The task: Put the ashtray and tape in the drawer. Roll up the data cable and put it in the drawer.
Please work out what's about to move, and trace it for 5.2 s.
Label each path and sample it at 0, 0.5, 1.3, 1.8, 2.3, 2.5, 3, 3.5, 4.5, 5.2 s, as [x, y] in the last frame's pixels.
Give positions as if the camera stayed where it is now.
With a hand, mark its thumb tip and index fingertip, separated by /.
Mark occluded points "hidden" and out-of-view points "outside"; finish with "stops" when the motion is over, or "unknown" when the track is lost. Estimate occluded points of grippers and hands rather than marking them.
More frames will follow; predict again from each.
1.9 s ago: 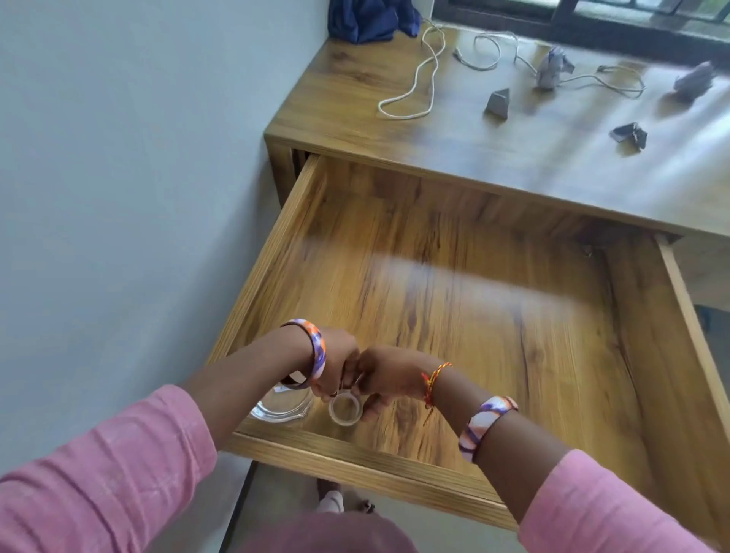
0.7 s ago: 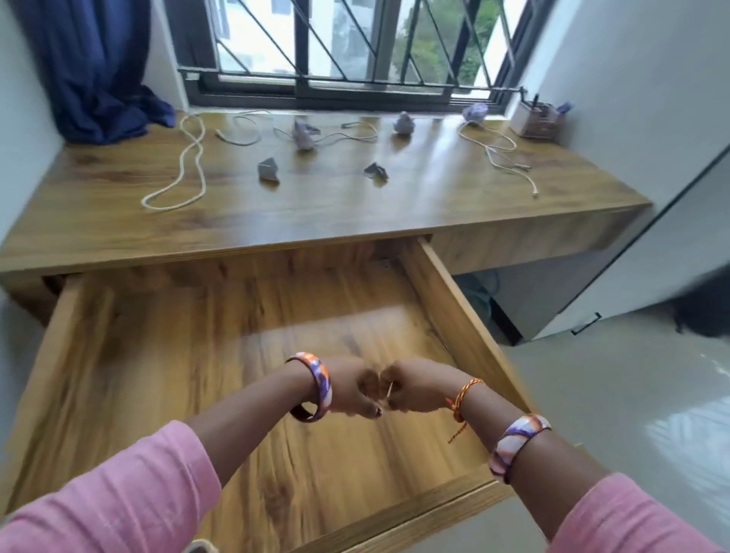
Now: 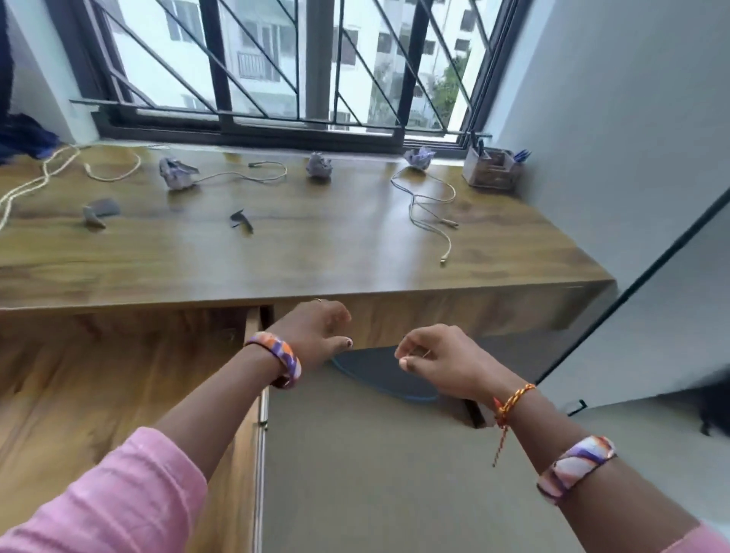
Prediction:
white data cable: [424, 211] [424, 211] [439, 165] [361, 120] [362, 88] [362, 74] [330, 88] [352, 31] [362, 96] [374, 100]
left hand: [352, 336]/[352, 313] [398, 254]/[390, 246] [406, 151]/[413, 157] [342, 34]/[353, 23] [378, 78]/[386, 85] [391, 46]/[403, 60] [324, 1]/[334, 13] outside [387, 72]/[385, 95] [421, 70]/[391, 115]
right hand: [400, 357]/[395, 360] [440, 248]/[442, 235] [408, 138]/[405, 159] [393, 126]/[388, 127] [404, 56]/[405, 63] [403, 35]/[394, 45] [378, 90]/[374, 93] [396, 71]/[392, 71] [394, 70]/[408, 76] [396, 69]/[398, 72]

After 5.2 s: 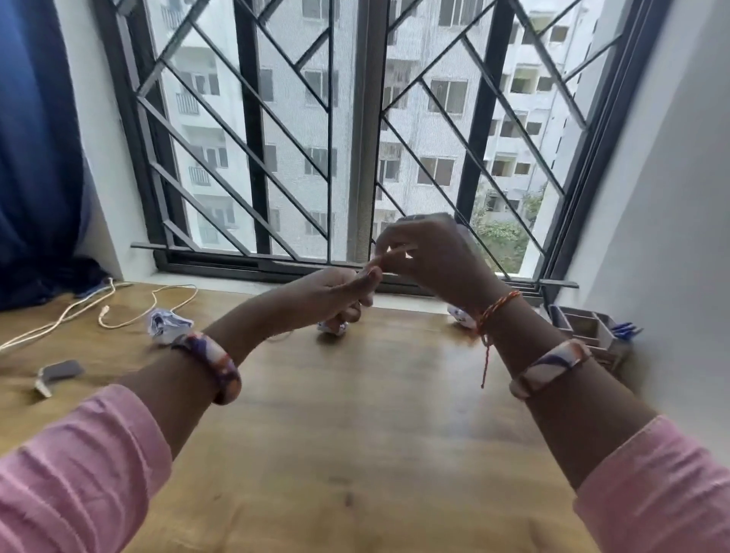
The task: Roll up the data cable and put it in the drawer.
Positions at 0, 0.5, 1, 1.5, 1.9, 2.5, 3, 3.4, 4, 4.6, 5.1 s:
white data cable: [371, 271] [311, 329] [100, 540] outside hidden hidden outside outside hidden hidden hidden
left hand: [388, 267]/[366, 310] [322, 285]/[327, 313] [84, 501]/[84, 515] outside unknown
right hand: [368, 254]/[378, 254] [330, 291]/[303, 303] [127, 496]/[115, 483] outside unknown

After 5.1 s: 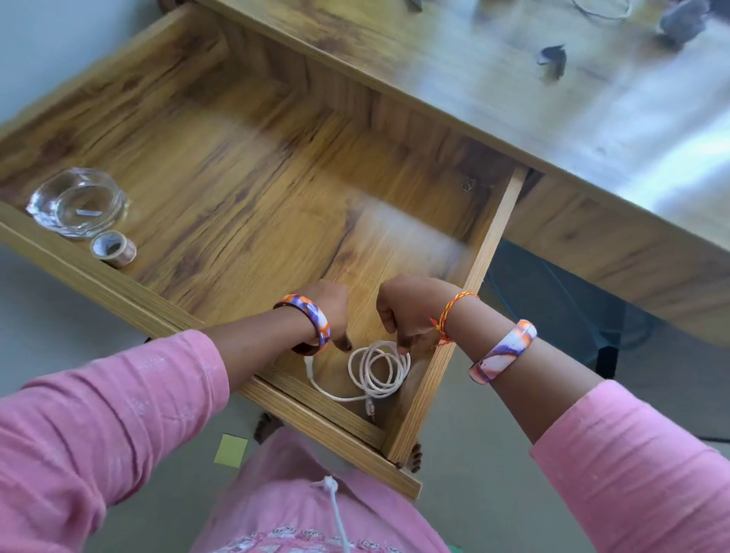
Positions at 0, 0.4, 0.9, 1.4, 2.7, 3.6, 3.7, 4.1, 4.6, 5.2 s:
white data cable: [376, 369] [379, 361] [379, 361] [381, 357] [382, 368] [373, 384] [374, 385] [382, 374] [381, 372] [383, 354]
left hand: [354, 345]/[334, 324] [389, 327]/[356, 320] [421, 289]/[388, 275] [394, 318]/[331, 327] [325, 368]/[290, 355] [340, 376]/[336, 372] [348, 372]/[337, 372] [348, 353]/[354, 349] [359, 353]/[352, 354] [344, 340]/[341, 336]
right hand: [394, 347]/[393, 330] [410, 328]/[395, 312] [472, 245]/[458, 243] [424, 279]/[410, 272] [384, 346]/[366, 349] [368, 360]/[359, 361] [366, 359]/[361, 361] [366, 349]/[370, 353] [357, 343]/[370, 352] [376, 345]/[376, 342]

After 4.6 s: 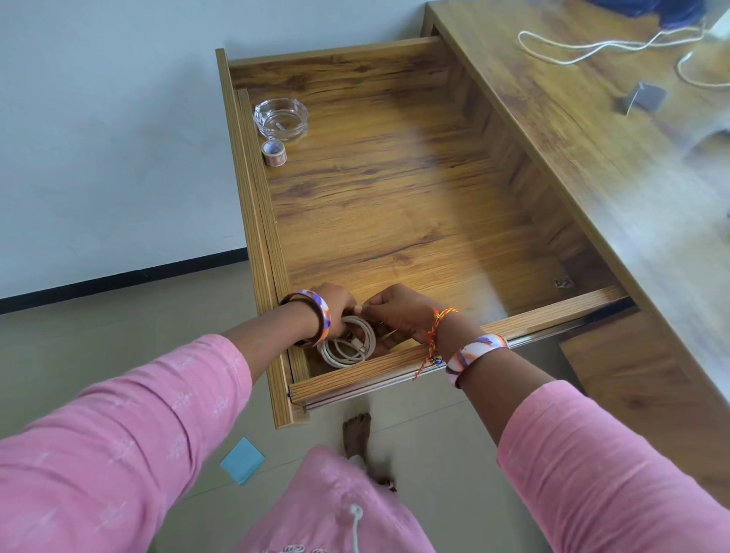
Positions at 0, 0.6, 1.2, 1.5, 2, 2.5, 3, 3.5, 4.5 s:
white data cable: [347, 342] [360, 332] [347, 350] [344, 346] [354, 348] hidden hidden hidden hidden
white data cable: [601, 46] [601, 46] [601, 46] [601, 46] [601, 46] [601, 46] [600, 65] outside hidden
left hand: [349, 326]/[346, 324] [347, 307]/[349, 305] [325, 320]/[324, 320] [330, 324]/[325, 308] [500, 222]/[495, 219] [638, 59]/[628, 48] [608, 53]/[596, 49] outside unknown
right hand: [351, 312]/[355, 328] [366, 331]/[368, 328] [368, 342]/[363, 338] [384, 332]/[376, 328] [517, 245]/[499, 245] [711, 133]/[688, 131] [705, 88]/[682, 88] outside unknown

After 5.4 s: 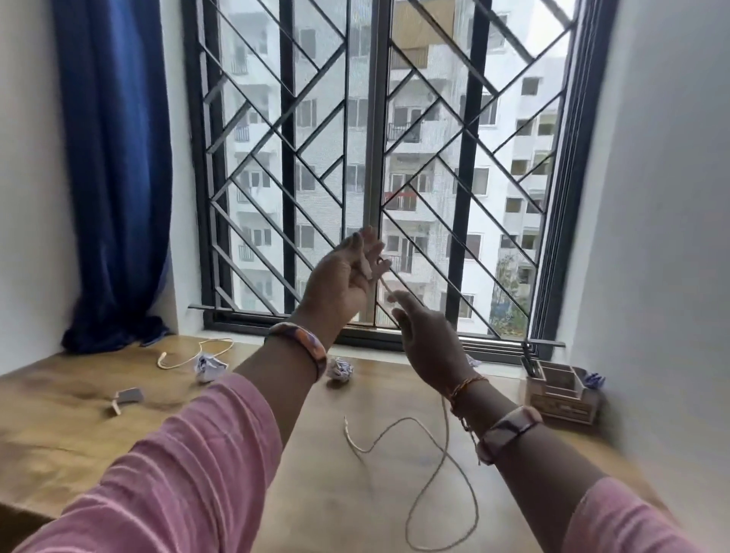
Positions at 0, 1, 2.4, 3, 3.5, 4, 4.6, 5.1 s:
white data cable: [433, 428] [358, 287] [352, 338] [360, 345] [374, 324] [371, 312] [371, 300] [364, 305]
left hand: [364, 234]/[373, 231] [271, 224]/[283, 221] [354, 319]/[353, 349] [367, 296]/[373, 346] [381, 277]/[388, 327] [384, 272]/[374, 313] [377, 279]/[389, 288] [363, 309]/[378, 303]
right hand: [396, 310]/[387, 292] [408, 320]/[413, 314] [386, 288]/[411, 289] [398, 288]/[418, 296] [398, 286]/[420, 292] [368, 308]/[366, 309] [374, 274]/[372, 275] [366, 293]/[347, 276]

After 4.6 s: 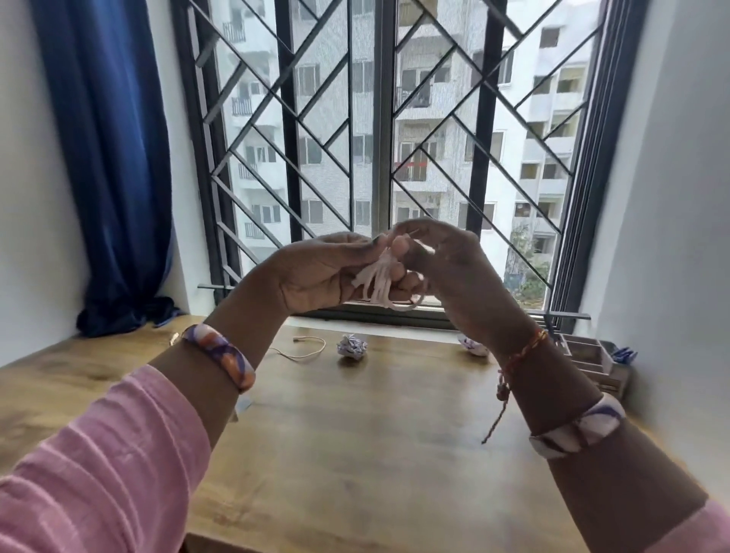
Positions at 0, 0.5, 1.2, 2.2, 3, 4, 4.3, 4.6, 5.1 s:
white data cable: [384, 277] [375, 283] [385, 282] [349, 302] [319, 303] [347, 315] [348, 314] [334, 315] [315, 306]
left hand: [392, 252]/[405, 263] [375, 288]/[393, 280] [385, 278]/[390, 263] [363, 306]/[356, 282] [315, 283]/[309, 263] [336, 289]/[345, 275] [347, 293]/[353, 276] [341, 309]/[341, 297] [318, 300]/[315, 293]
right hand: [388, 246]/[385, 248] [378, 269]/[356, 250] [382, 266]/[386, 266] [351, 290]/[357, 279] [306, 275]/[302, 258] [332, 279]/[328, 278] [342, 273]/[344, 273] [331, 273]/[319, 272] [319, 311]/[315, 273]

